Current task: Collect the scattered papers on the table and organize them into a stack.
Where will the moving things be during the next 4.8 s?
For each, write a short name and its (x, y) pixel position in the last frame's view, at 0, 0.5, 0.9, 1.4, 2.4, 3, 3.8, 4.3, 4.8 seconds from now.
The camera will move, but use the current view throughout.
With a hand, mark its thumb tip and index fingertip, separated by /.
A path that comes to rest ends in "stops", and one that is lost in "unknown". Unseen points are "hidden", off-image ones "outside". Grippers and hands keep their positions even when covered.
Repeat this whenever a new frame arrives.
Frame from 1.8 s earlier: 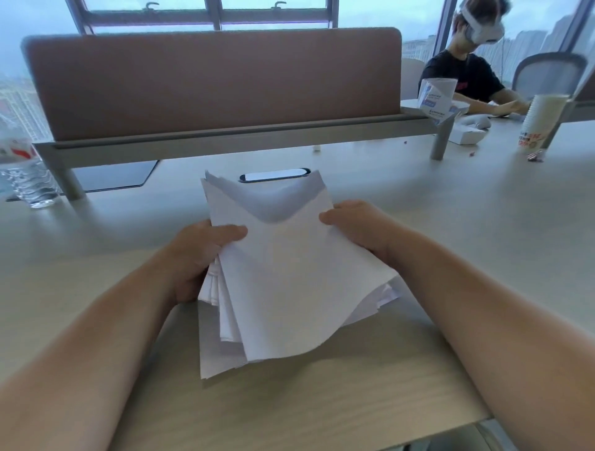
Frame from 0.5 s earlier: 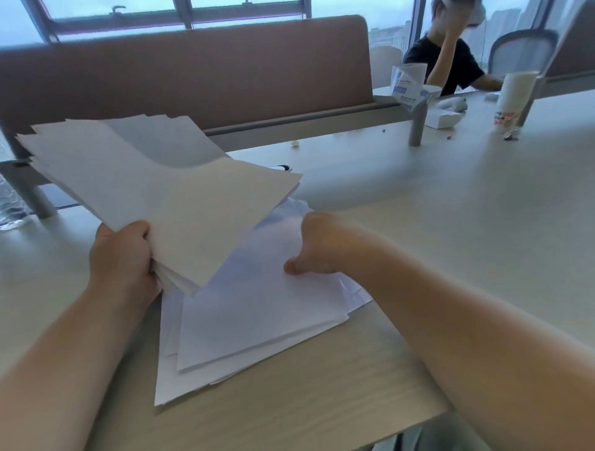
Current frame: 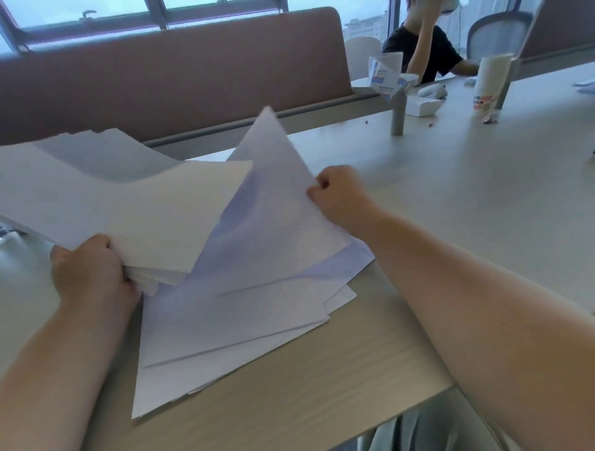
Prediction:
stack of white papers: (142, 203) (143, 208) (251, 252) (240, 228) (141, 193) (117, 202) (239, 247) (242, 240) (132, 195)
white paper sheet: (270, 209) (279, 164) (243, 190) (238, 209) hidden hidden hidden hidden hidden
few white paper sheets: (232, 321) (232, 321) hidden hidden (231, 312) (286, 135) (235, 213) (230, 231) hidden
right hand: (314, 195)/(323, 201) (336, 158)/(329, 175) (300, 167)/(308, 190) (286, 180)/(281, 182) (265, 251)/(276, 247) (337, 152)/(325, 166) (288, 196)/(287, 184) (276, 218)/(270, 188) (257, 257)/(272, 217)

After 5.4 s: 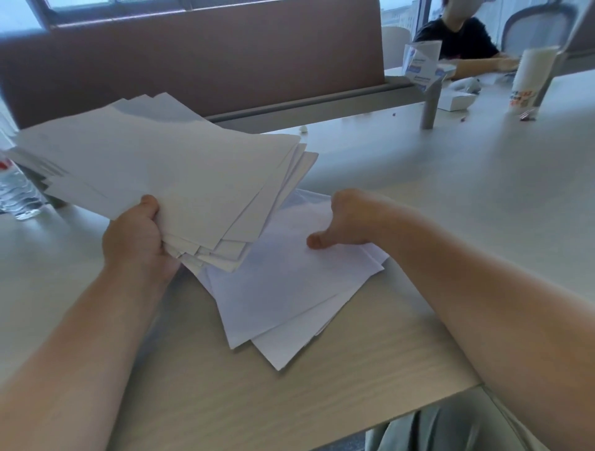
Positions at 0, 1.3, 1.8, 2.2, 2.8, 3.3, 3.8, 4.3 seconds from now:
stack of white papers: (167, 177) (174, 180) (135, 191) (222, 231) (259, 212) (189, 178) (181, 184) (186, 188)
few white paper sheets: (284, 270) (296, 276) (332, 111) (271, 153) (252, 159) hidden hidden hidden
few white paper sheets: (293, 335) (293, 335) (293, 335) (293, 335) (293, 335) (293, 335) (293, 335) (292, 282)
left hand: (158, 195)/(163, 191) (165, 197)/(156, 195) (173, 230)/(144, 228) (195, 200)/(196, 201) (212, 197)/(232, 207) (165, 189)/(162, 192) (165, 205)/(152, 187) (166, 204)/(156, 185)
right hand: (307, 243)/(341, 228) (303, 244)/(317, 228) (379, 145)/(374, 148) (336, 163)/(335, 165) (312, 187)/(305, 171) (313, 225)/(340, 211) (310, 243)/(332, 214) (317, 242)/(349, 232)

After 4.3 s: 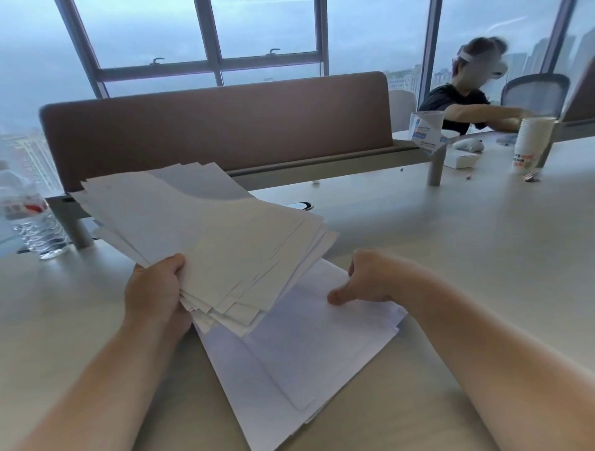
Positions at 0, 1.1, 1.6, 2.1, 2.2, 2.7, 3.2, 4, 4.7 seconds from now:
stack of white papers: (205, 242) (193, 243) (173, 244) (188, 248) (208, 251) (270, 279) (269, 277) (249, 270) (276, 285)
few white paper sheets: (302, 344) (292, 300) (338, 205) (339, 193) (323, 201) (282, 235) (335, 202) (385, 163) (263, 247)
left hand: (185, 257)/(177, 239) (173, 259)/(161, 253) (158, 270)/(149, 258) (171, 267)/(163, 260) (187, 261)/(181, 252) (217, 256)/(227, 256) (223, 267)/(225, 254) (201, 270)/(199, 258) (244, 268)/(240, 254)
right hand: (328, 301)/(360, 292) (335, 278)/(334, 271) (394, 227)/(387, 229) (400, 224)/(393, 226) (390, 221)/(381, 223) (361, 226)/(356, 235) (401, 206)/(393, 215) (427, 213)/(420, 208) (317, 258)/(326, 251)

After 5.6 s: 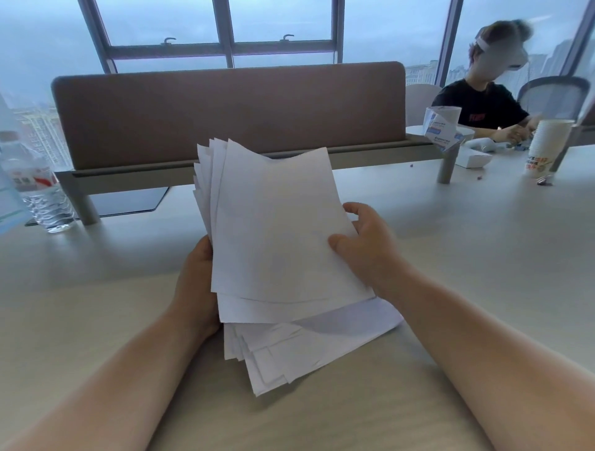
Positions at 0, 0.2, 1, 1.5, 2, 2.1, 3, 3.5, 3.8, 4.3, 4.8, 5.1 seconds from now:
stack of white papers: (284, 265) (286, 261) (295, 270) (300, 279) (304, 278) (306, 274) (293, 245) (301, 303) (281, 264) (221, 176) (243, 204) (289, 229)
few white paper sheets: (284, 232) (309, 210) (299, 225) (301, 224) (308, 223) (310, 219) (278, 194) hidden hidden hidden hidden hidden
left hand: (243, 251)/(248, 244) (229, 242)/(235, 237) (227, 240)/(240, 236) (230, 240)/(244, 248) (248, 259)/(251, 251) (243, 257)/(250, 252) (232, 229)/(233, 215) (257, 266)/(264, 252) (232, 245)/(236, 236) (231, 229)/(229, 210) (234, 226)/(243, 215) (147, 213)/(189, 204)
right hand: (332, 237)/(336, 210) (356, 222)/(359, 227) (344, 220)/(348, 231) (352, 230)/(355, 240) (367, 214)/(365, 230) (380, 209)/(377, 224) (372, 179)/(348, 191) (327, 253)/(327, 225) (355, 213)/(332, 228) (338, 230)/(324, 221) (331, 234)/(328, 221) (370, 225)/(369, 209)

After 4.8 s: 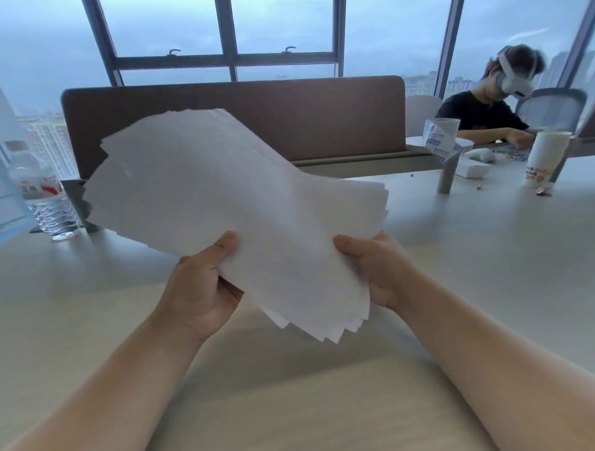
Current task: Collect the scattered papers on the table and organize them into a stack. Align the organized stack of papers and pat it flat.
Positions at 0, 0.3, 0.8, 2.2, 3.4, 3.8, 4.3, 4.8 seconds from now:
stack of white papers: (246, 214) (292, 239) (306, 253) (292, 207) (287, 213) (284, 206) (288, 237) (294, 226)
left hand: (238, 236)/(246, 224) (153, 223)/(194, 214) (190, 251)/(204, 262) (232, 236)/(216, 214) (205, 215)/(202, 201) (204, 214)/(203, 199) (222, 230)/(214, 211) (213, 225)/(213, 215)
right hand: (332, 244)/(329, 231) (372, 235)/(370, 219) (387, 247)/(386, 231) (374, 200)/(379, 179) (379, 193)/(381, 180) (381, 192)/(385, 175) (364, 214)/(376, 187) (374, 196)/(386, 178)

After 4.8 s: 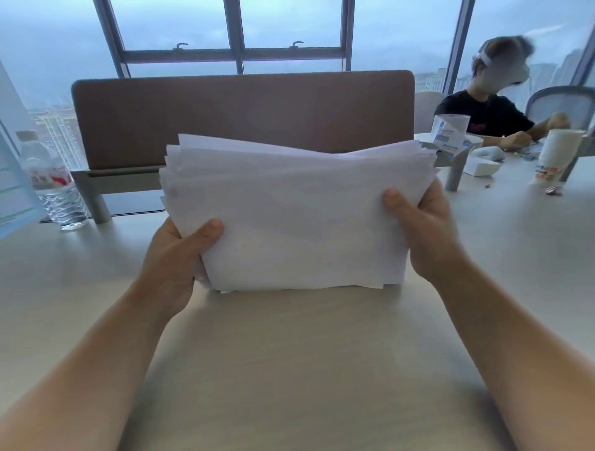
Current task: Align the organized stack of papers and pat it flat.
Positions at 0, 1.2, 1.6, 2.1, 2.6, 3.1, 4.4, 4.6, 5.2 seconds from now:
stack of white papers: (302, 219) (302, 192) (299, 214) (305, 223) (306, 204) (289, 230) (307, 196) (310, 209) (303, 179)
left hand: (222, 216)/(221, 207) (219, 205)/(221, 195) (246, 227)/(235, 212) (231, 212)/(226, 197) (227, 197)/(209, 182) (206, 208)/(215, 214) (243, 217)/(252, 214) (237, 205)/(250, 207) (259, 218)/(260, 198)
right hand: (383, 190)/(395, 172) (391, 192)/(402, 169) (383, 206)/(389, 183) (392, 197)/(393, 187) (403, 187)/(414, 160) (372, 217)/(374, 195) (370, 197)/(377, 178) (367, 193)/(362, 179) (369, 195)/(370, 169)

